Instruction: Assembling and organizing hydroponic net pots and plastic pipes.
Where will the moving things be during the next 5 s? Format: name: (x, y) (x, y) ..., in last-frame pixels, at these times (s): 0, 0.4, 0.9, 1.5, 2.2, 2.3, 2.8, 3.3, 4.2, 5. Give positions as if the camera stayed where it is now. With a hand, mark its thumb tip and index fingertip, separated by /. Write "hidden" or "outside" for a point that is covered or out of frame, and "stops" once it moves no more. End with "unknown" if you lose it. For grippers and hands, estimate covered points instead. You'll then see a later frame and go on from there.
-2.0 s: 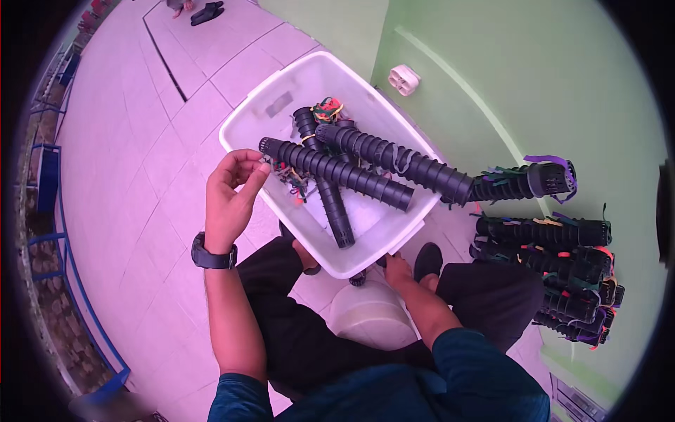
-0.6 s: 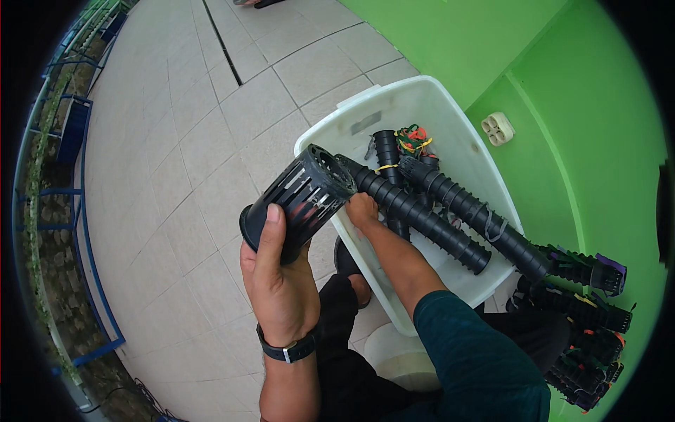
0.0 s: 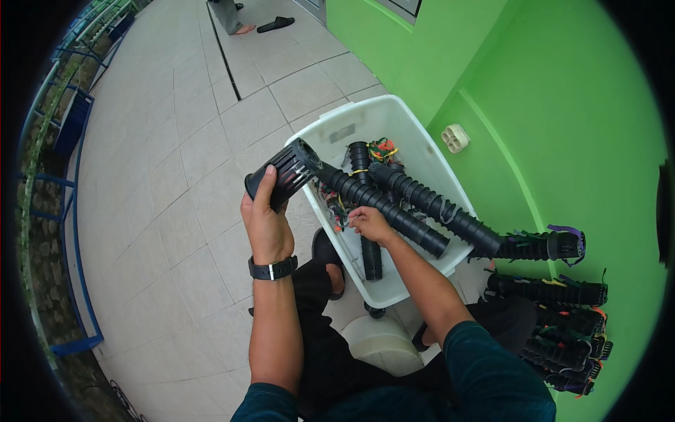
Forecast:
black slotted net pot: (285, 172) (291, 168) (315, 182) (400, 273) (401, 258) (404, 256) (401, 208) (428, 190) (435, 186) (430, 194)
gray wick strip: hidden (337, 204) (373, 193) (435, 219) (436, 217) (434, 208) (441, 189) (460, 179) (467, 185) (468, 189)
left hand: (264, 170)/(273, 170) (266, 166)/(278, 161) (283, 153)/(298, 162) (442, 229)/(446, 221) (433, 214)/(431, 226) (435, 208)/(434, 221) (401, 163)/(398, 168) (420, 190)/(424, 178) (430, 196)/(430, 174) (422, 199)/(427, 178)
right hand: (351, 221)/(350, 217) (329, 210)/(332, 213) (378, 195)/(374, 195) (444, 219)/(442, 225) (456, 213)/(449, 183) (437, 214)/(424, 198) (455, 190)/(449, 189) (470, 174)/(469, 159) (474, 185)/(468, 181) (473, 191)/(476, 179)

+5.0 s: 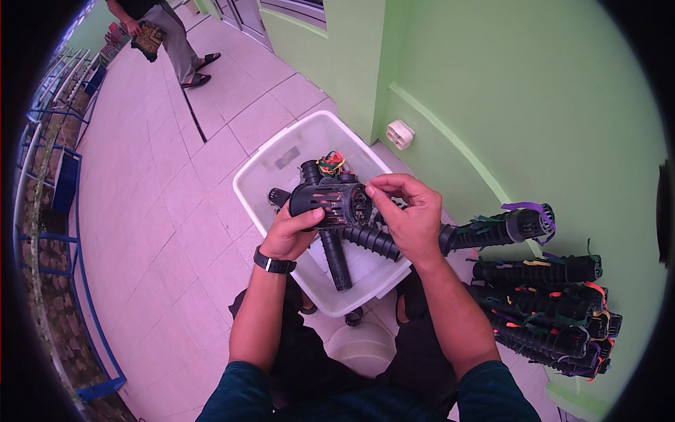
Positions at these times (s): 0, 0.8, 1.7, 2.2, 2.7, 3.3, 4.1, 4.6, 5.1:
black slotted net pot: (331, 205) (333, 204) (324, 209) (316, 217) (310, 211) (303, 204) (313, 198) (358, 166) (383, 181)
gray wick strip: (366, 191) (369, 191) (352, 209) (351, 209) (350, 208) (323, 205) (326, 203) (342, 187) (336, 180)
left hand: (318, 212)/(330, 189) (323, 212)/(335, 190) (307, 222)/(323, 192) (303, 222)/(318, 203) (293, 206)/(307, 193) (289, 206)/(297, 189) (300, 199)/(308, 184) (337, 199)/(329, 197) (285, 181)/(284, 183)
right hand: (373, 192)/(374, 179) (374, 189)/(375, 176) (358, 208)/(371, 172) (351, 229)/(350, 222) (371, 203)/(359, 197) (326, 214)/(325, 211) (324, 233)/(329, 220) (343, 205)/(347, 191) (371, 191)/(397, 166)

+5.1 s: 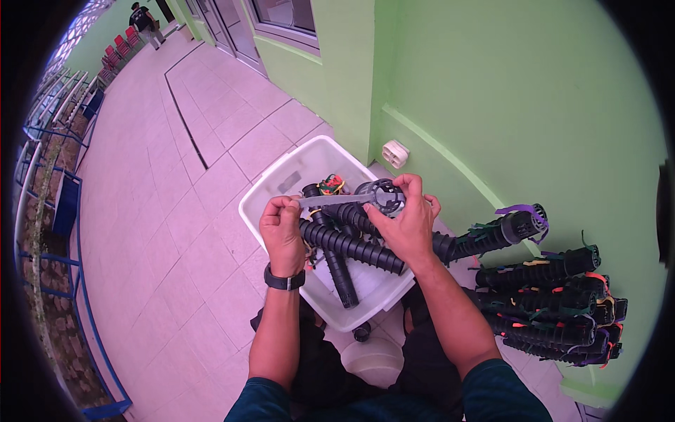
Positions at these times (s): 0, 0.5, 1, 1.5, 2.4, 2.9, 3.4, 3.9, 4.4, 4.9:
black slotted net pot: (383, 197) (537, 209) (534, 218) (544, 224) (547, 232) stops
gray wick strip: (340, 199) (523, 194) (534, 203) (542, 210) (547, 217) stops
tan wick strip: hidden hidden hidden hidden hidden hidden (376, 213) (471, 188) (415, 195) (418, 191)
left hand: (292, 202)/(292, 203) (309, 218)/(307, 212) (310, 226)/(309, 219) (297, 215)/(292, 210) (222, 222)/(228, 221) (296, 219)/(311, 220) (327, 237)/(326, 257) (397, 301)/(391, 305) (363, 338)/(343, 320) (367, 335)/(360, 322)
right hand: (372, 207)/(395, 182) (542, 206)/(563, 185) (539, 210)/(552, 197) (546, 221)/(568, 202) (314, 256)/(316, 254) (301, 229)/(315, 242) (440, 169)/(437, 196) (490, 172)/(475, 175) (424, 208)/(423, 185) (428, 195)/(422, 190)

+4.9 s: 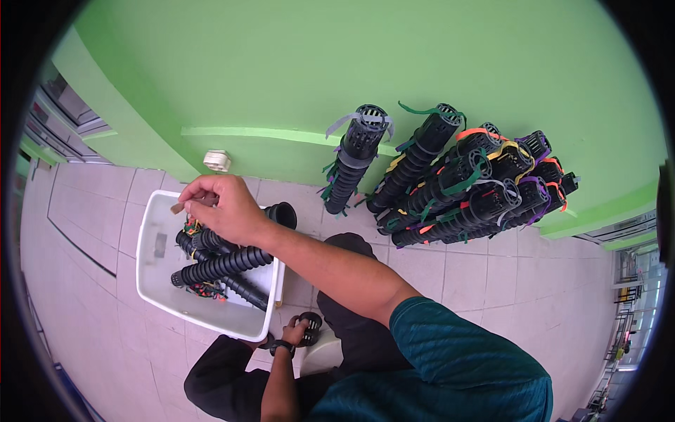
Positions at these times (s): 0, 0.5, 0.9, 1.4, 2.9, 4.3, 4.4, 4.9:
black slotted net pot: (308, 327) (281, 323) (292, 338) (284, 362) (272, 380) (273, 376) (278, 357) (275, 356)
tan wick strip: (178, 208) (288, 308) (318, 315) (320, 339) (288, 357) hidden hidden (300, 366)
left hand: (306, 323)/(298, 315) (267, 329)/(265, 315) (286, 348)/(279, 332) (292, 379)/(265, 346) (283, 394)/(265, 355) (263, 392)/(260, 356) (265, 362)/(268, 345) (256, 357)/(261, 344)
right hand: (188, 204)/(184, 203) (298, 309)/(291, 300) (324, 314)/(324, 308) (327, 334)/(318, 327) (295, 355)/(290, 353) (310, 387)/(304, 383) (319, 385)/(312, 383) (316, 360)/(309, 357)

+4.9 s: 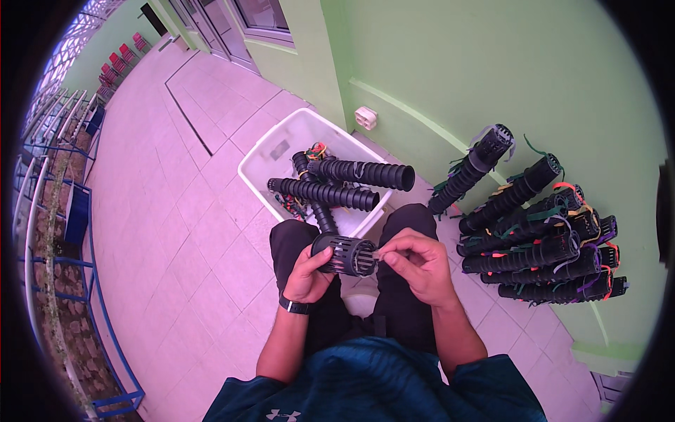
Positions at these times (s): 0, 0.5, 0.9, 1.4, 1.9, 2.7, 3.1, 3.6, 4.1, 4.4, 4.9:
black slotted net pot: (345, 255) (340, 252) (351, 244) (383, 222) (478, 187) (511, 147) (523, 178) (533, 194) (522, 195) (527, 198) (527, 192)
tan wick strip: (376, 255) (358, 259) (361, 260) (366, 243) (476, 179) (505, 134) (519, 164) (533, 176) (517, 180) (527, 186) (516, 176)
tall stack of net pots with wicks: (464, 176) (464, 176) (464, 176) (464, 176) (464, 176) (479, 176) (490, 204) (495, 213) (486, 212) (486, 216) (488, 210)
left hand: (328, 247)/(339, 242) (325, 250)/(333, 239) (331, 244)/(332, 230) (360, 251)/(354, 249) (351, 237)/(350, 223) (340, 243)/(341, 232) (333, 246)/(333, 236) (323, 230)/(323, 220) (261, 185)/(260, 177) (238, 309)/(237, 312) (306, 400)/(304, 395)
right hand: (392, 256)/(388, 253) (360, 264)/(357, 262) (352, 275)/(356, 263) (367, 257)/(372, 244) (473, 188)/(504, 166) (507, 140)/(523, 134) (523, 172)/(538, 161) (540, 182)/(556, 177) (529, 183)/(548, 170) (522, 186)/(543, 169) (502, 174)/(514, 158)

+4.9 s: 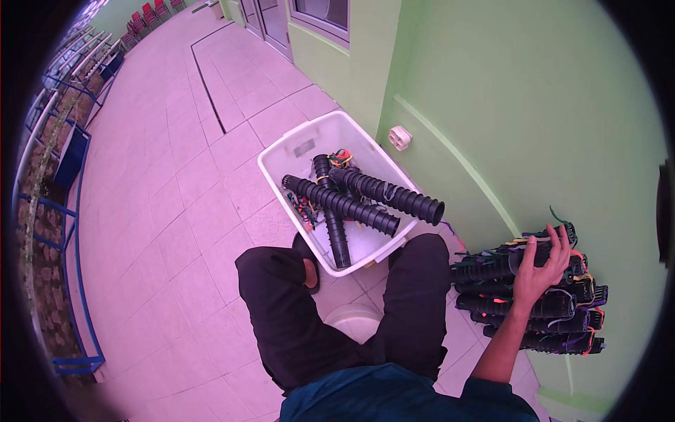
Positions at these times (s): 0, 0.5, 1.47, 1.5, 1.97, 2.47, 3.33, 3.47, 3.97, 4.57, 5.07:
short stack of black net pots: hidden hidden hidden hidden (341, 186) (341, 186) (344, 185) (341, 176) (310, 132) (267, 164) (263, 171)
black slotted net pot: hidden hidden hidden hidden hidden hidden hidden (368, 207) (336, 219) (360, 256) (372, 287)
long stack of black net pots: (341, 205) (341, 205) (341, 205) (341, 205) (327, 199) (302, 163) stops
left hand: (283, 408)/(281, 402) (280, 405)/(279, 401) (267, 378)/(265, 379) (256, 363)/(254, 365) (286, 176)/(283, 176) (305, 184)/(300, 180) (312, 197)/(307, 191) (314, 199)/(309, 191) (316, 179)/(326, 170) (261, 163)/(272, 159) (256, 174)/(264, 167)
right hand: (536, 239)/(550, 227) (504, 252)/(511, 242) (472, 261)/(475, 251) (472, 257)/(475, 246) (369, 229)/(370, 210) (358, 220)/(367, 222) (352, 209)/(370, 208) (358, 196)/(364, 208) (341, 220)/(320, 222) (364, 283)/(373, 246) (368, 299)/(376, 283)

